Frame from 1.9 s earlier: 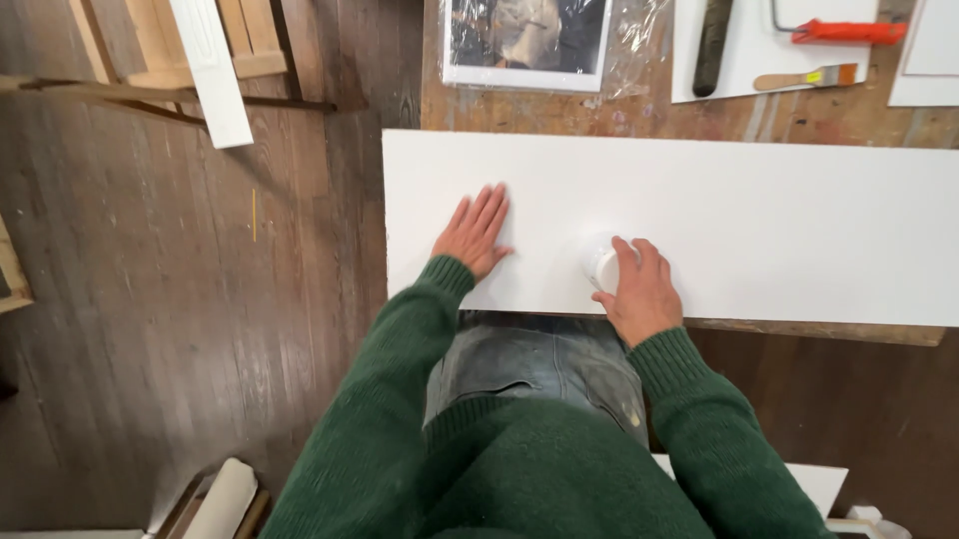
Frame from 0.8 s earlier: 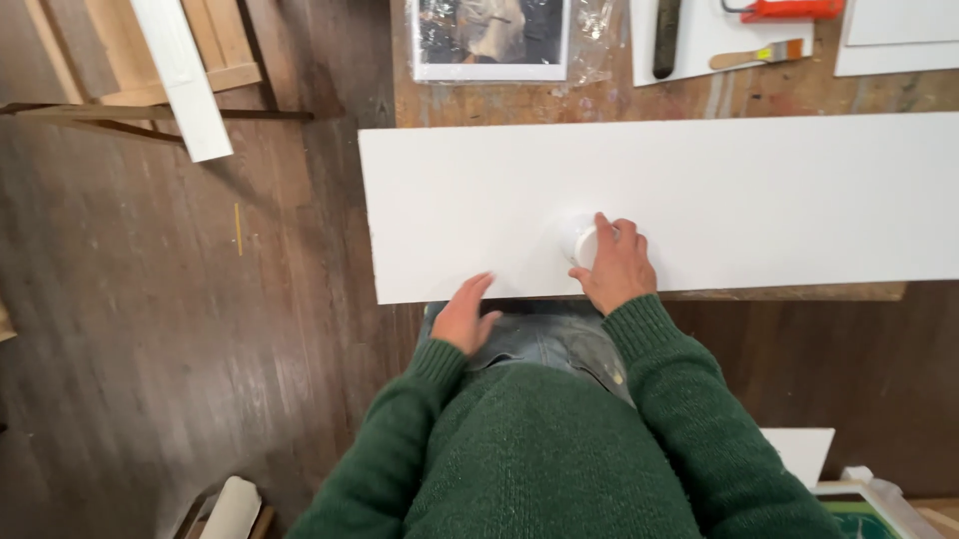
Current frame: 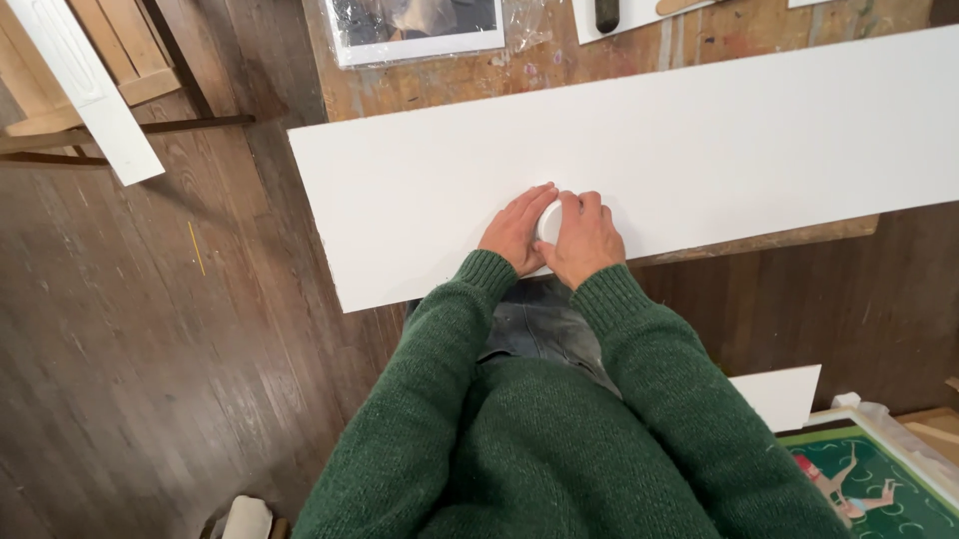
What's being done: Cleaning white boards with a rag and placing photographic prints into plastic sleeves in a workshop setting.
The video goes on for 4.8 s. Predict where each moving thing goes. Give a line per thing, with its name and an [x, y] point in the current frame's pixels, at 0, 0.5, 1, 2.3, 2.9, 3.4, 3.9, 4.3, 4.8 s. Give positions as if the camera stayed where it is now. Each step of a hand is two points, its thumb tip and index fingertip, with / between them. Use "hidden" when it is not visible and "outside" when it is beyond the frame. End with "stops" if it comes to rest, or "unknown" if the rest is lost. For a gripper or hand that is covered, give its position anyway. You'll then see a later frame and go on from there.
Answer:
round white jar lid: [556, 222] [555, 224] [571, 236] [620, 244] [720, 170] outside outside outside outside
left hand: [547, 243]/[553, 189] [550, 242]/[549, 191] [560, 257]/[548, 189] [552, 257]/[548, 189] [542, 251]/[535, 185] [475, 251]/[458, 277] [488, 265]/[482, 291] [481, 284]/[474, 310] [479, 291]/[474, 317]
right hand: [540, 248]/[567, 196] [540, 250]/[566, 197] [551, 260]/[578, 207] [618, 269]/[640, 223] [713, 188]/[739, 165] [836, 8]/outside outside outside outside

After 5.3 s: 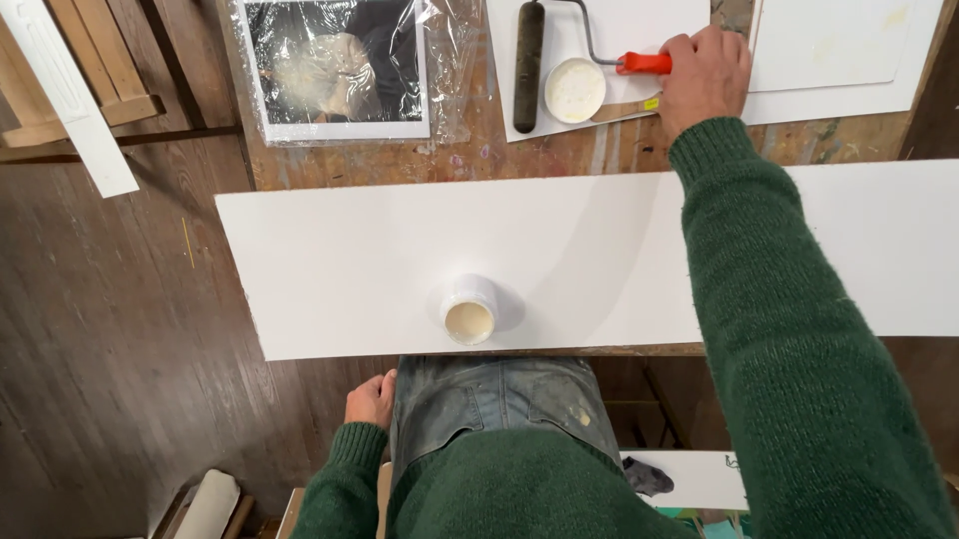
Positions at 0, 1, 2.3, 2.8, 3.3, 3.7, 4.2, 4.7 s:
paint roller with orange handle: [590, 57] [354, 362] [259, 409] [285, 422] [337, 460] [355, 473] stops
left hand: [392, 370]/[387, 394] [243, 367]/[257, 336] [35, 528]/[96, 484] outside/[95, 511] outside outside outside outside
right hand: [662, 82]/[671, 53] [367, 432]/[364, 397] [246, 506]/[252, 466] outside/[287, 495] outside outside outside outside

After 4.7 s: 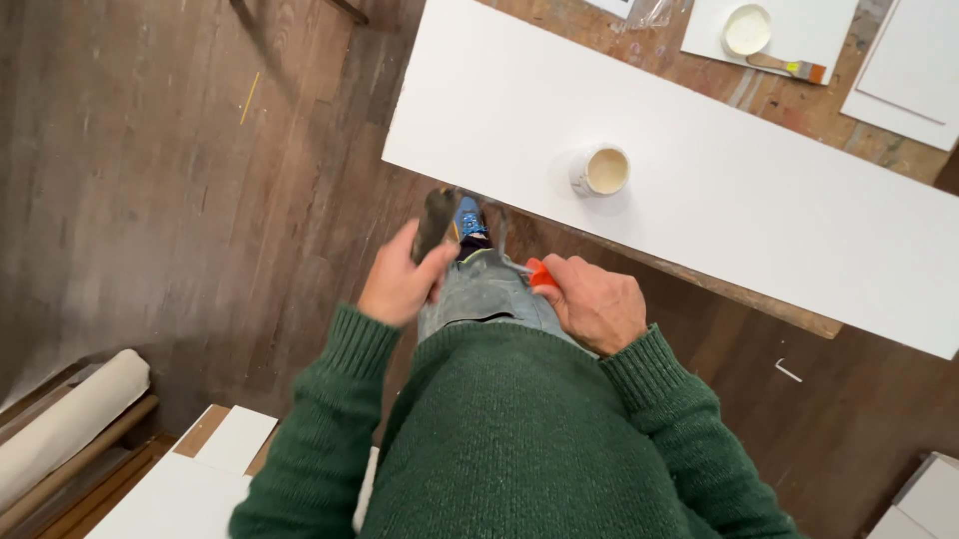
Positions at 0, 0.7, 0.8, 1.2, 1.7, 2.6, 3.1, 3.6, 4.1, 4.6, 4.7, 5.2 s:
paint roller with orange handle: [487, 244] [518, 227] [471, 255] [441, 238] [442, 261] [422, 277] [408, 286] [407, 289] [419, 302] stops
left hand: [447, 246]/[443, 248] [417, 274]/[424, 239] [413, 235]/[438, 210] [378, 223]/[406, 225] [405, 233]/[420, 211] [388, 255]/[387, 245] [384, 261]/[382, 259] [378, 267]/[375, 263] [397, 278]/[402, 263] [398, 273]/[407, 273] [396, 271]/[411, 275] [391, 266]/[400, 269]
right hand: [533, 288]/[550, 265] [556, 277]/[530, 287] [516, 303]/[487, 311] [557, 247]/[492, 218] [516, 267]/[505, 230] [475, 298]/[470, 254] [425, 289]/[419, 262] [436, 290]/[431, 261] [469, 283]/[448, 278] [442, 285]/[440, 288] [425, 292]/[437, 276] [454, 305]/[452, 277]

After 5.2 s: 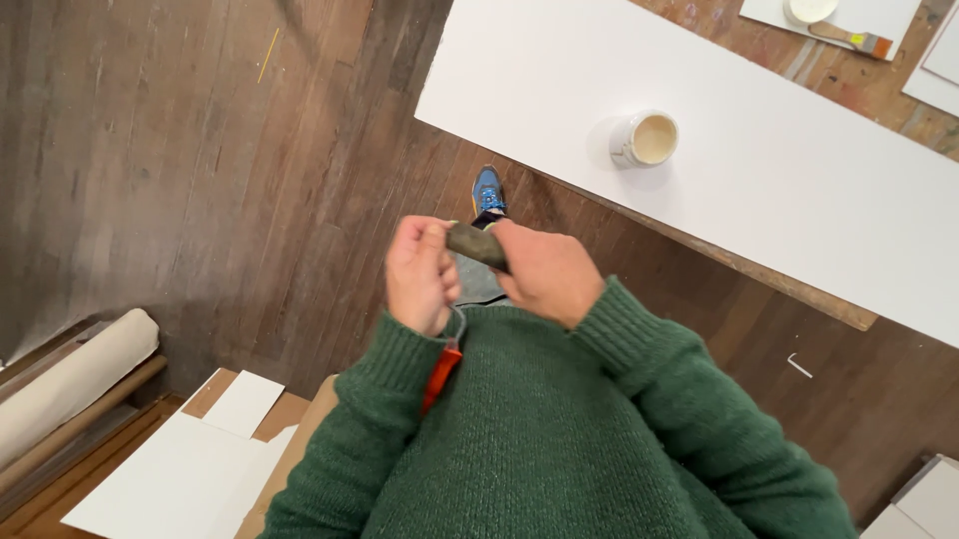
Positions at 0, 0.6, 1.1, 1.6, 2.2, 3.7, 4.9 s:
paint roller with orange handle: [465, 260] [464, 263] [470, 260] [483, 251] [486, 243] [500, 226] [506, 234]
left hand: [434, 226]/[441, 230] [421, 224]/[442, 225] [422, 220]/[441, 222] [465, 235]/[460, 240] [452, 215]/[454, 219] [454, 185]/[468, 194] [465, 192]/[475, 205]
right hand: [498, 270]/[497, 241] [500, 291]/[503, 241] [514, 292]/[529, 247] [474, 258]/[482, 226] [506, 264]/[503, 226] [570, 230]/[556, 240] [564, 240]/[561, 226]

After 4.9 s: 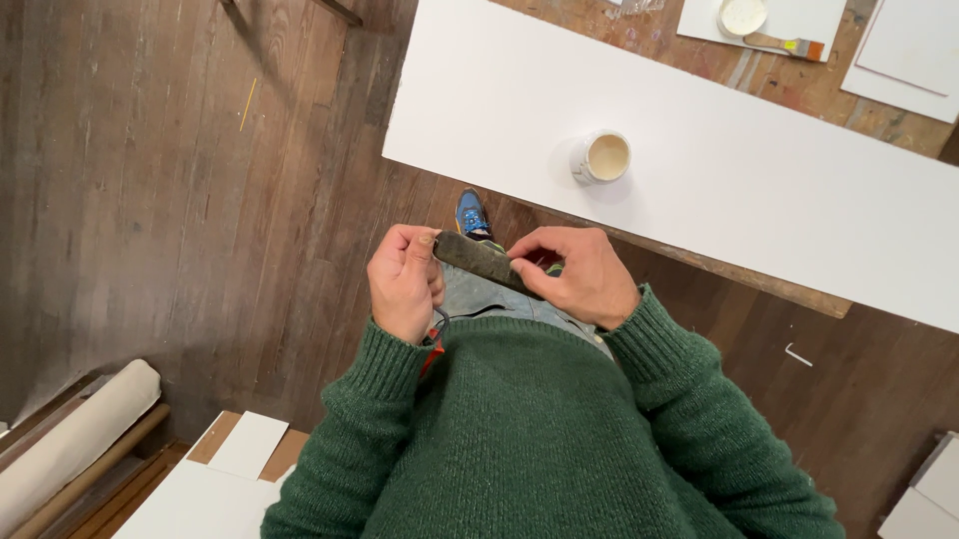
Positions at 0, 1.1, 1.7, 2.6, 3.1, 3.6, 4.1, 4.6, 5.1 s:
paint roller with orange handle: [465, 266] [471, 266] [462, 263] [459, 272] [446, 274] [457, 259] [420, 246] [361, 190] [885, 190]
left hand: [423, 231]/[435, 241] [428, 229]/[437, 241] [419, 230]/[426, 240] [401, 229]/[413, 241] [386, 225]/[397, 247] [442, 246]/[449, 258] [374, 222]/[379, 234] [283, 183]/[298, 175] [363, 165]/[367, 191]
right hand: [518, 268]/[515, 255] [517, 268]/[501, 259] [509, 281]/[491, 254] [551, 299]/[522, 269] [527, 310]/[505, 252] [457, 269]/[458, 239] [447, 293]/[426, 232] [426, 248]/[424, 227] [820, 224]/[812, 224]

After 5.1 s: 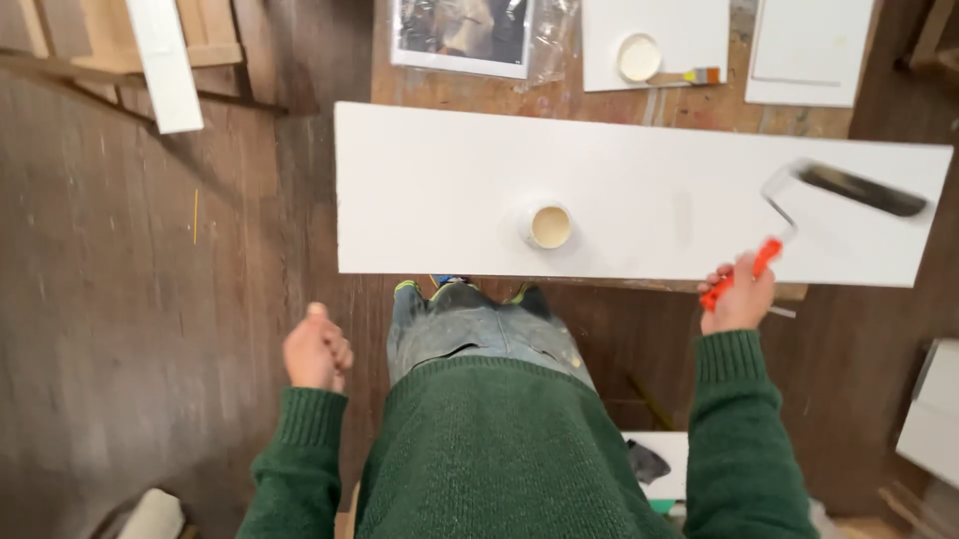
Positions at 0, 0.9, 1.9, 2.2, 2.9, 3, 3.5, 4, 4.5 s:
paint roller with orange handle: [794, 217] [709, 16] [707, 48] stops
flat paintbrush with wooden handle: [685, 76] [685, 76] [667, 99] [691, 89] [851, 102] [852, 100] [851, 103] [874, 135] [817, 186]
small white board: [802, 40] [802, 40] [802, 40] [802, 40] [787, 44] [788, 45] [809, 37] [823, 61] [766, 119]
left hand: [314, 311]/[324, 336] [438, 399]/[425, 403] [463, 418]/[449, 423] [458, 409]/[443, 413] [586, 323]/[570, 327] [691, 248]/[673, 241] [786, 82]/[761, 62] [759, 76]/[749, 75] [544, 89]/[529, 60]
right hand: [747, 255]/[741, 255] [687, 68]/[689, 80] [681, 88]/[676, 86] [702, 88]/[701, 79] [842, 97]/[844, 93] [841, 99]/[841, 94] [834, 92]/[835, 90] [872, 111]/[866, 107] [817, 161]/[813, 160]

